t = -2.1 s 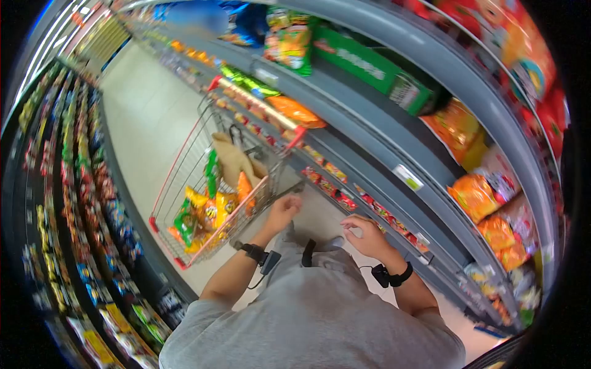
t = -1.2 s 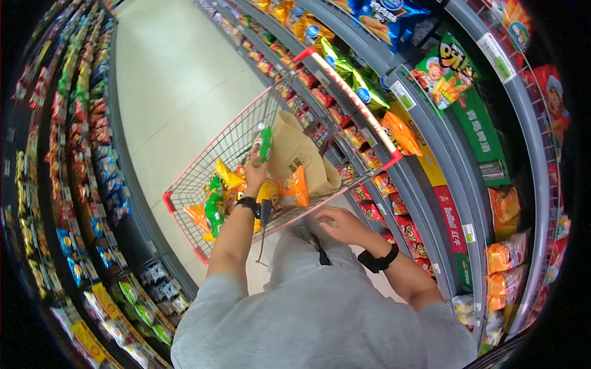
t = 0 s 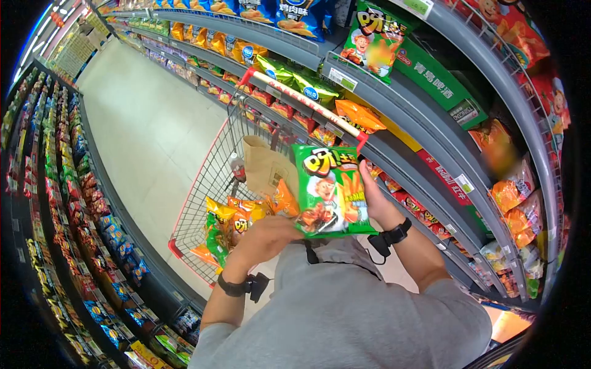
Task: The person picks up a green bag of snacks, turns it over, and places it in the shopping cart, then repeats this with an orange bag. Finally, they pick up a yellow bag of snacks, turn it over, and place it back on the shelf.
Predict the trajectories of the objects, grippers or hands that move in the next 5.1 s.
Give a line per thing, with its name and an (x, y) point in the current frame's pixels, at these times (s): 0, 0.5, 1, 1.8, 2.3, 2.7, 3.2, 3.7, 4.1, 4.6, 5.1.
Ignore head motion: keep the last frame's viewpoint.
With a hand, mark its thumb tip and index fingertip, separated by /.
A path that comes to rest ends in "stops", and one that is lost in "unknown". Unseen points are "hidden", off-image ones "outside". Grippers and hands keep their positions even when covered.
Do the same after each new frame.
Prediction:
green snack bag: (331, 190) (380, 192) (400, 193) (387, 165) (417, 207) (415, 207) (408, 207) (393, 181) (394, 181) (418, 150) (429, 159)
left hand: (295, 240)/(299, 235) (354, 207)/(350, 176) (381, 195)/(376, 170) (378, 184)/(370, 161) (383, 226)/(383, 200) (379, 225)/(385, 197) (377, 223)/(380, 201) (382, 170)/(374, 157) (387, 182)/(377, 164) (401, 168)/(387, 134) (406, 142)/(409, 135)
right hand: (360, 160)/(332, 168) (380, 203)/(382, 182) (395, 210)/(398, 186) (399, 212)/(414, 176) (433, 201)/(428, 191) (433, 201)/(431, 197) (431, 197)/(435, 193) (405, 191)/(396, 178) (407, 187)/(396, 178) (414, 193)/(433, 161) (440, 173)/(440, 155)

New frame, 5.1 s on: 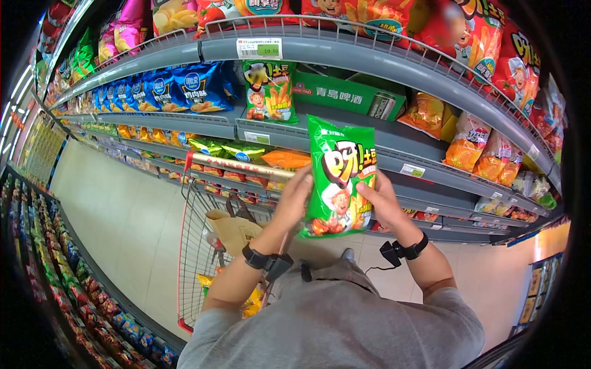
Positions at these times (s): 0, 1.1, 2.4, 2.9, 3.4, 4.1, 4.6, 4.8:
green snack bag: (340, 179) (326, 103) stops
yellow snack bag: (252, 301) (252, 301) (252, 301) (252, 301) (234, 283) (241, 277) (253, 242) (308, 236)
left hand: (308, 176)/(317, 166) (296, 96)/(287, 81) (235, 207)/(227, 195) (255, 294)/(243, 293) (243, 279)/(233, 278) (235, 274)/(236, 279) (225, 253)/(230, 254) (261, 235)/(267, 238)
right hand: (356, 185)/(355, 167) (338, 106)/(348, 94) (338, 126)/(340, 108) (248, 254)/(245, 251) (264, 281)/(263, 280) (288, 270)/(287, 269) (295, 260)/(291, 237) (317, 260)/(313, 227)

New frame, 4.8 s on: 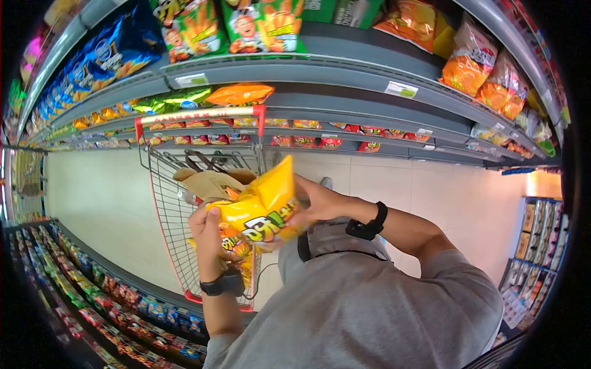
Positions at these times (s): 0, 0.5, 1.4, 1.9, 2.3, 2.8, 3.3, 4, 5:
yellow snack bag: (260, 212) (404, 165) (424, 156) (414, 159) (406, 164) (401, 165) (365, 161) (358, 175) (460, 152)
left hand: (215, 206)/(224, 205) (370, 164)/(363, 143) (401, 146)/(391, 135) (388, 145)/(379, 137) (377, 153)/(367, 141) (359, 168)/(351, 141) (347, 170)/(340, 147) (340, 160)/(345, 160) (447, 154)/(438, 138)
right hand: (290, 222)/(278, 178) (399, 173)/(390, 152) (417, 151)/(402, 143) (412, 151)/(395, 145) (411, 157)/(392, 150) (390, 169)/(396, 157) (389, 178)/(401, 154) (374, 174)/(358, 171) (460, 167)/(456, 156)

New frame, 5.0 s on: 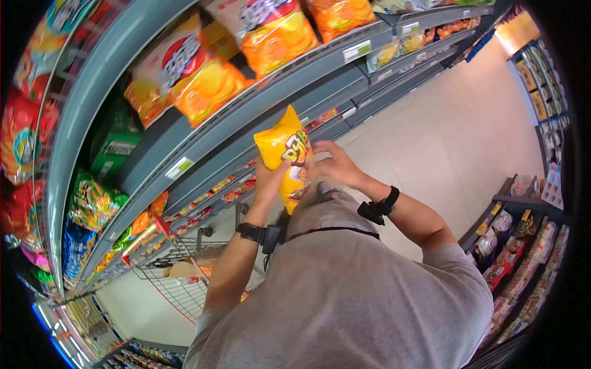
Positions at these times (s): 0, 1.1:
yellow snack bag: (288, 157) (350, 70)
left hand: (290, 161)/(275, 148) (334, 67)/(326, 62)
right hand: (314, 164)/(314, 145) (366, 73)/(366, 57)

